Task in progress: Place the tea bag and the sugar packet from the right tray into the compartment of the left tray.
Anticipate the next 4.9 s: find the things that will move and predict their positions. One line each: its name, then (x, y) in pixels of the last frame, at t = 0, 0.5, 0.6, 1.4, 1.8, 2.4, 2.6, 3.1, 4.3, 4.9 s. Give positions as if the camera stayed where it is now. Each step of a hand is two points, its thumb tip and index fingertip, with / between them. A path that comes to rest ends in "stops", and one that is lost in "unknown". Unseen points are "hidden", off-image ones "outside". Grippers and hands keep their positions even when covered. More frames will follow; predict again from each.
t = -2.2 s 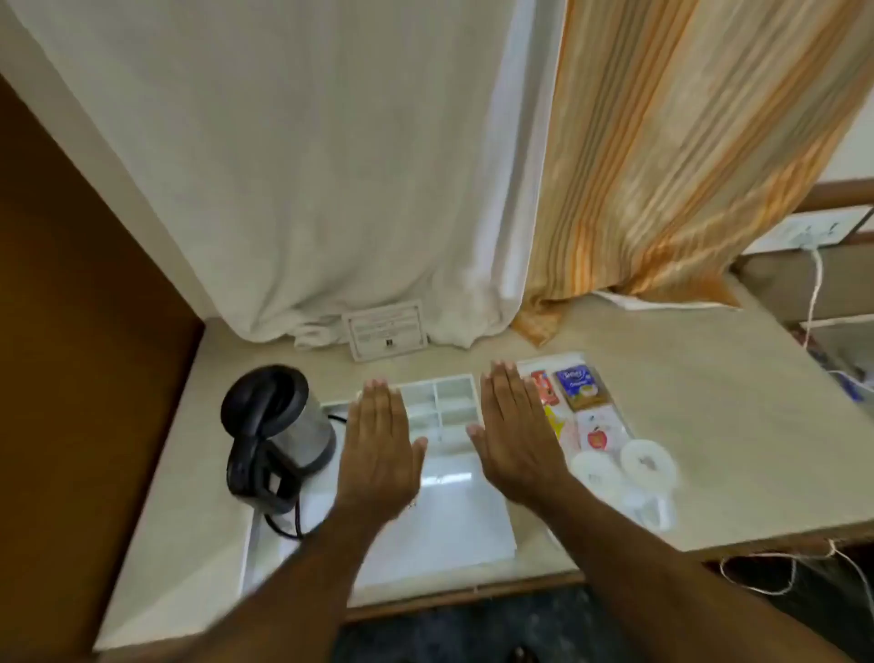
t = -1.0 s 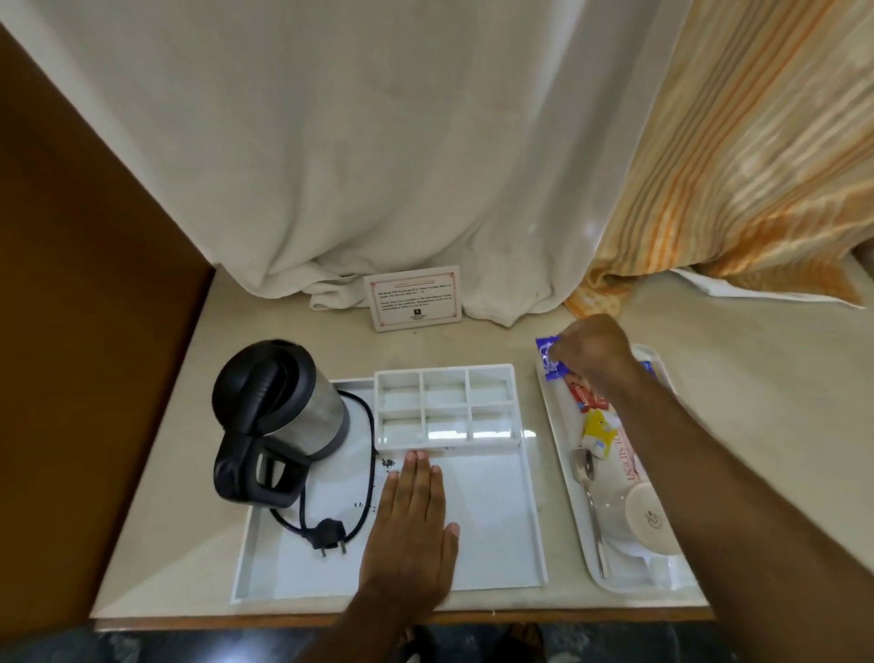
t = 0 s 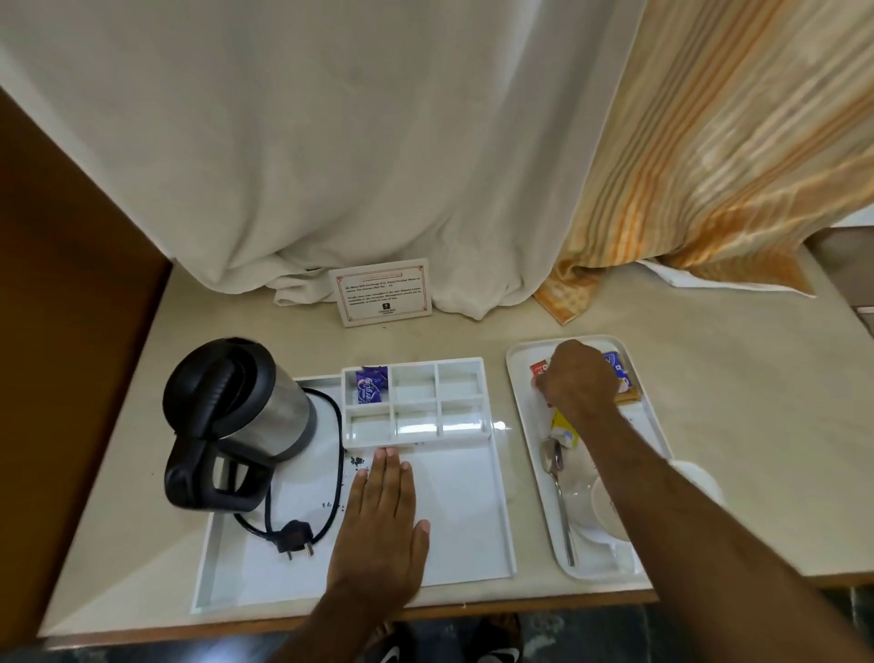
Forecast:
red coffee sachets: (541, 372) (536, 365) (533, 370) (407, 379) stops
blue Tetley tea bag: (620, 376) (620, 376) (620, 376) (620, 376) (602, 374) (576, 342) (475, 353) (460, 381) stops
white sugar packet with red logo: (624, 437) (624, 437) (624, 437) (624, 437) (624, 437) (624, 437) (624, 437) (624, 437) (624, 437) (565, 404)
right hand: (543, 378)/(557, 366) (533, 374)/(560, 352) (529, 371)/(553, 359) (415, 377)/(431, 343) (623, 389)/(592, 350) (561, 369)/(569, 342) (467, 362)/(468, 351) (470, 361)/(480, 330) (465, 361)/(461, 323) (547, 415)/(550, 408)

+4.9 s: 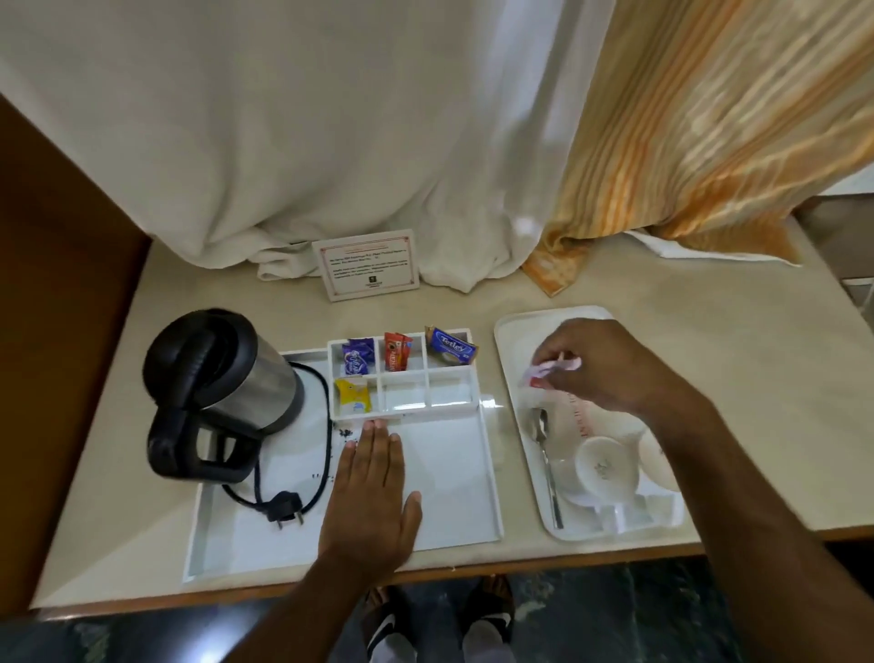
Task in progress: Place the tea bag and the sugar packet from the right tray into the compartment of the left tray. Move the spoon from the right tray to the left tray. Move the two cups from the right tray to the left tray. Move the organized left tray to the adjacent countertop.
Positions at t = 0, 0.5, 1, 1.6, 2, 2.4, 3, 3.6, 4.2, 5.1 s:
blue-purple sachets: (358, 355) (358, 355) (358, 355) (358, 355) (358, 355) (358, 355) (358, 355) (358, 355) (337, 369) outside
red coffee sachets: (397, 351) (397, 351) (397, 351) (397, 351) (397, 351) (397, 351) (397, 351) (397, 351) (381, 364) outside
blue Tetley tea bag: (451, 346) (451, 346) (451, 346) (451, 346) (451, 346) (451, 346) (451, 346) (451, 346) (436, 362) outside
yellow sachet: (354, 395) (354, 395) (354, 395) (354, 395) (354, 395) (354, 395) (354, 395) (354, 395) (337, 409) outside
white sugar packet with red logo: (550, 370) (393, 393) (399, 394) (399, 394) (399, 394) (399, 394) (399, 394) (399, 394) (390, 408) outside
metal spoon: (548, 463) (548, 463) (531, 447) (453, 432) (466, 467) (466, 467) (466, 467) (466, 467) (453, 505) outside
white cup with green mark: (602, 472) (602, 472) (602, 472) (602, 472) (602, 472) (576, 458) (360, 477) (368, 469) (368, 485) outside
white cup with red mark: (658, 462) (658, 462) (658, 462) (658, 462) (672, 458) (635, 446) (425, 473) (437, 468) (440, 484) outside
large white tray with compartments: (345, 455) (345, 455) (345, 455) (345, 455) (345, 455) (345, 455) (345, 455) (345, 455) (330, 479) outside
steel and black electric kettle: (221, 387) (221, 387) (221, 387) (221, 387) (221, 387) (221, 387) (221, 387) (221, 387) (195, 396) outside
left hand: (417, 491)/(393, 435) (415, 492)/(393, 437) (416, 492)/(393, 436) (417, 492)/(393, 435) (437, 483)/(404, 431) (616, 493)/(579, 428) (386, 518)/(371, 457) (178, 504)/(190, 503) (198, 487)/(187, 488) outside
right hand: (533, 382)/(536, 375) (408, 378)/(402, 349) (533, 409)/(532, 414) (455, 419)/(469, 417) (665, 454)/(678, 421) (603, 478)/(629, 413) (405, 514)/(421, 434) (483, 430)/(484, 438) (479, 438)/(491, 435) outside

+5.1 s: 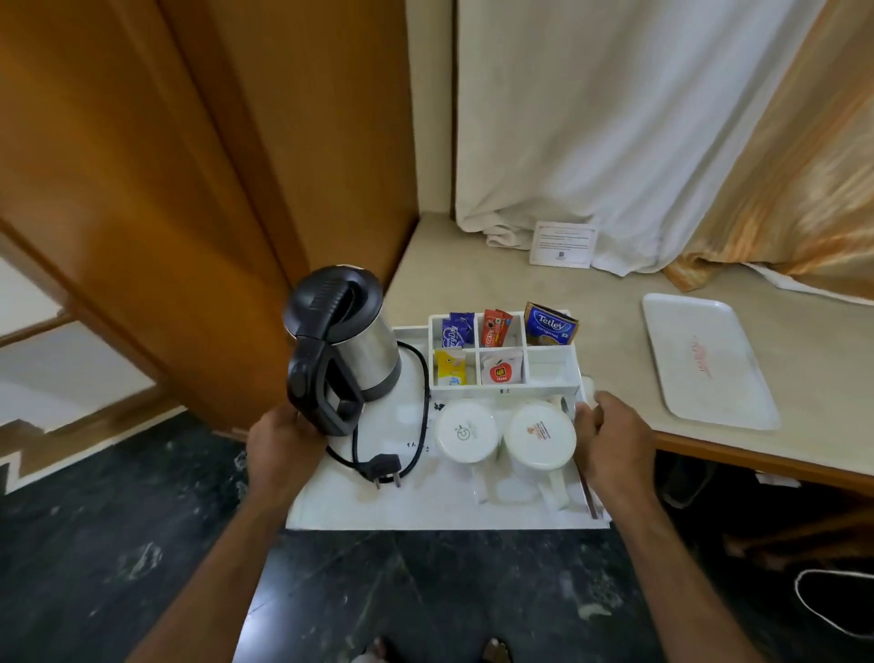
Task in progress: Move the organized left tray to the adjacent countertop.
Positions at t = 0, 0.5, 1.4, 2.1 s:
blue-purple sachets: (457, 329) (129, 358) outside outside
red coffee sachets: (496, 327) (153, 352) outside outside
blue Tetley tea bag: (550, 325) (213, 341) outside outside
yellow sachet: (451, 366) (125, 398) outside outside
white sugar packet with red logo: (501, 369) (176, 394) outside outside
metal spoon: (579, 462) (202, 489) outside outside
white cup with green mark: (466, 433) (172, 465) outside outside
white cup with red mark: (539, 437) (240, 456) outside outside
large white tray with compartments: (448, 427) (104, 469) outside outside
steel and black electric kettle: (341, 340) outside outside outside
left hand: (308, 424)/(313, 434) outside outside outside
right hand: (584, 402)/(586, 420) (297, 407)/(298, 416) outside outside

